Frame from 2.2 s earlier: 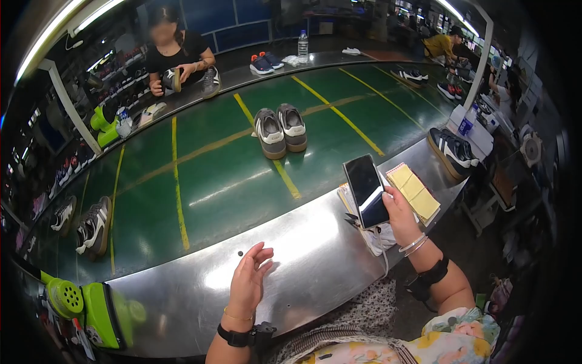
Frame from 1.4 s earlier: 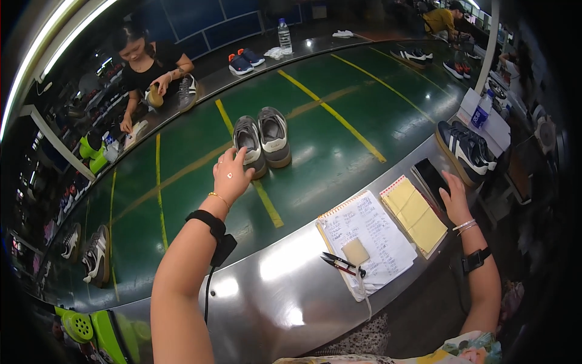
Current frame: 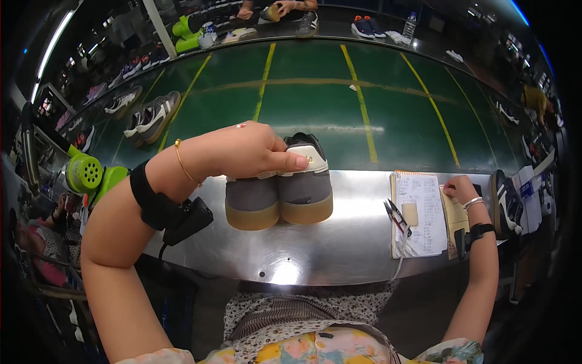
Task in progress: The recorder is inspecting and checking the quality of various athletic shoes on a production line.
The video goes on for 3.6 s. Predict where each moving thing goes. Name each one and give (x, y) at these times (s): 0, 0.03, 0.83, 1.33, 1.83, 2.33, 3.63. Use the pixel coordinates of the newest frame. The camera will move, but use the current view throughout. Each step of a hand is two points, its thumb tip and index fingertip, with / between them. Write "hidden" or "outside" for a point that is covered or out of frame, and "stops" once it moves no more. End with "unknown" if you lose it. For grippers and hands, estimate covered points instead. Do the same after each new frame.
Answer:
grey sneaker with white stripes: (252, 196) (252, 197) (256, 191) (251, 203) (245, 241) (248, 224) (245, 223)
grey sneaker with white stripes: (305, 182) (304, 182) (305, 183) (298, 196) (287, 212) (287, 223) (283, 224)
small red arrow sticker: hidden hidden (438, 167) (303, 236) (283, 257) hidden hidden
left hand: (310, 165)/(271, 172) (311, 164)/(271, 172) (310, 160)/(269, 166) (303, 177)/(260, 177) (284, 227)/(257, 210) (234, 254)/(223, 221) (224, 257)/(217, 225)
right hand: (445, 193)/(446, 190) (445, 193)/(446, 190) (442, 168)/(440, 170) (321, 242)/(312, 237) (324, 267)/(314, 249) (291, 256)/(311, 222) (293, 262)/(306, 228)

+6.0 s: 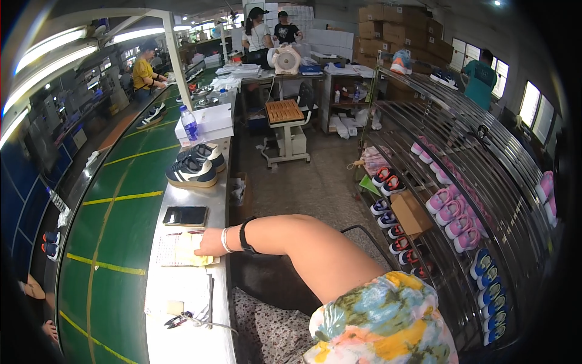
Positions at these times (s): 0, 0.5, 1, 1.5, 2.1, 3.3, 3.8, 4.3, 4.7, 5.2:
yellow backing paper: (193, 248) (207, 247) (231, 238) (290, 260) (301, 267) (247, 195) (247, 195) hidden hidden hidden
right hand: (206, 253)/(200, 252) (212, 254)/(209, 248) (231, 232)/(227, 230) (282, 243)/(284, 256) (296, 249)/(295, 263) (240, 206)/(248, 204) (233, 255)/(228, 254) (210, 260)/(204, 253) (209, 258)/(205, 253) (208, 255)/(206, 252)

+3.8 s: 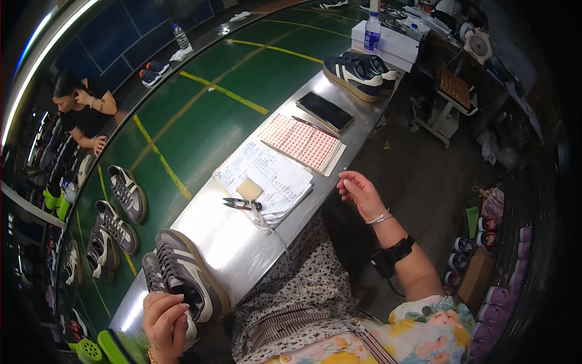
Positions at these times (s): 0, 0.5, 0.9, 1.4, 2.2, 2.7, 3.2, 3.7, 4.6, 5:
small red arrow sticker: hidden hidden hidden hidden (187, 267) (175, 298) (186, 303) (191, 309) (184, 261) (185, 262)
left hand: (183, 315)/(184, 306) (167, 324)/(168, 318) (163, 321)/(163, 314) (167, 326)/(163, 320) (168, 310)/(161, 299) (156, 308)/(158, 302) (171, 314)/(169, 311) (175, 318)/(171, 314) (151, 321)/(151, 317) (151, 323)/(151, 319)
right hand: (346, 181)/(340, 176) (319, 168)/(318, 158) (320, 166)/(319, 158) (322, 163)/(323, 158) (186, 280)/(175, 270) (180, 322)/(157, 305) (174, 309)/(154, 297) (176, 316)/(168, 311) (169, 267)/(174, 264) (172, 269)/(173, 260)

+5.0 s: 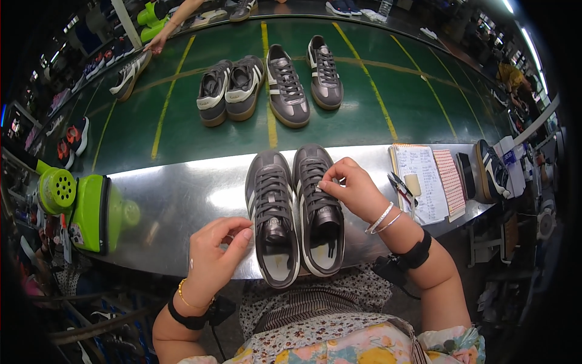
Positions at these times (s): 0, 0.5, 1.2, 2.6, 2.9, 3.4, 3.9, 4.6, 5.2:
grey sneaker with white stripes: (274, 217) (274, 217) (269, 200) hidden hidden hidden hidden hidden hidden
grey sneaker with white stripes: (287, 86) (287, 86) (287, 86) (287, 86) (287, 86) (287, 86) (287, 86) (334, 97) (349, 191)
grey sneaker with white stripes: (325, 73) (325, 73) (325, 73) (325, 73) (325, 73) (325, 73) (325, 73) (362, 54) (307, 133)
small red arrow sticker: (318, 187) (317, 179) (302, 172) hidden hidden hidden hidden hidden hidden
left hand: (247, 231)/(248, 225) (278, 265)/(281, 250) (325, 279)/(301, 252) unknown
right hand: (321, 187)/(326, 178) (366, 186)/(364, 177) (368, 197)/(365, 187) (372, 175)/(369, 172) (372, 177)/(369, 169) (373, 211)/(371, 205) (374, 216)/(368, 215) (331, 63)/(345, 55) (360, 168)/(349, 165)

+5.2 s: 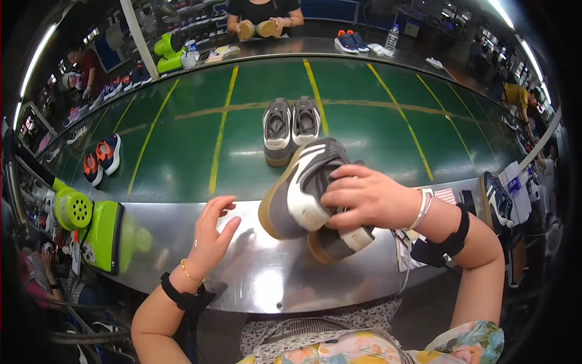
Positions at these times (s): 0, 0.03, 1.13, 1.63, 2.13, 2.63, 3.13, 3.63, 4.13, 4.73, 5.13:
grey sneaker with white stripes: (341, 238) (347, 225) (332, 250) (323, 247) (305, 249) (267, 261) hidden hidden hidden hidden hidden
grey sneaker with white stripes: (301, 189) (297, 209) (273, 253) (227, 250) (228, 248) (223, 248) hidden hidden hidden hidden hidden
left hand: (238, 221)/(236, 202) (237, 222)/(234, 203) (257, 287)/(263, 265) (188, 265)/(186, 246) (233, 302)/(238, 276) (271, 313)/(256, 284) unknown
right hand: (349, 220)/(338, 219) (341, 244)/(331, 243) (348, 268)/(342, 248) (335, 267)/(326, 244) (331, 266)/(322, 244) (310, 279)/(302, 253) (332, 197)/(335, 179) (334, 173)/(335, 163) (340, 160)/(344, 159) (339, 174)/(341, 164) (346, 193)/(344, 176)

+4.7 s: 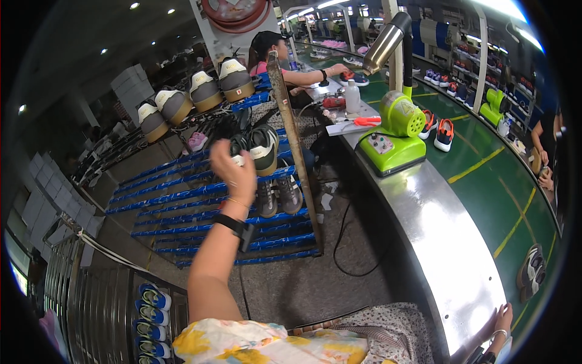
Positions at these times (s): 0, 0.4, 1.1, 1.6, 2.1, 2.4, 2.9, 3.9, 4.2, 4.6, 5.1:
grey sneaker with white stripes: (527, 270) (527, 270) hidden (519, 298) (484, 297) (481, 294) (490, 302) (492, 299) (492, 297) (498, 292) (505, 285)
grey sneaker with white stripes: (537, 276) (537, 276) hidden hidden (506, 324) (502, 325) (504, 330) (508, 325) (510, 324) hidden hidden
left hand: (244, 154)/(226, 143) (441, 273)/(453, 258) (443, 283)/(449, 270) (448, 270)/(449, 263) (463, 304)/(472, 289) (464, 296)/(469, 287) (467, 305)/(471, 299) (464, 306)/(468, 304) (461, 307)/(468, 304) (462, 311)/(477, 283) (458, 309)/(489, 283)
right hand: (503, 307)/(508, 304) (494, 320)/(504, 311) (516, 300)/(525, 294) (484, 323)/(489, 318) (469, 337)/(479, 332) (463, 338)/(478, 331) (469, 351)/(469, 340) (468, 353)/(469, 342) (467, 355)/(469, 343) (474, 353)/(488, 344) (469, 350)/(498, 341)

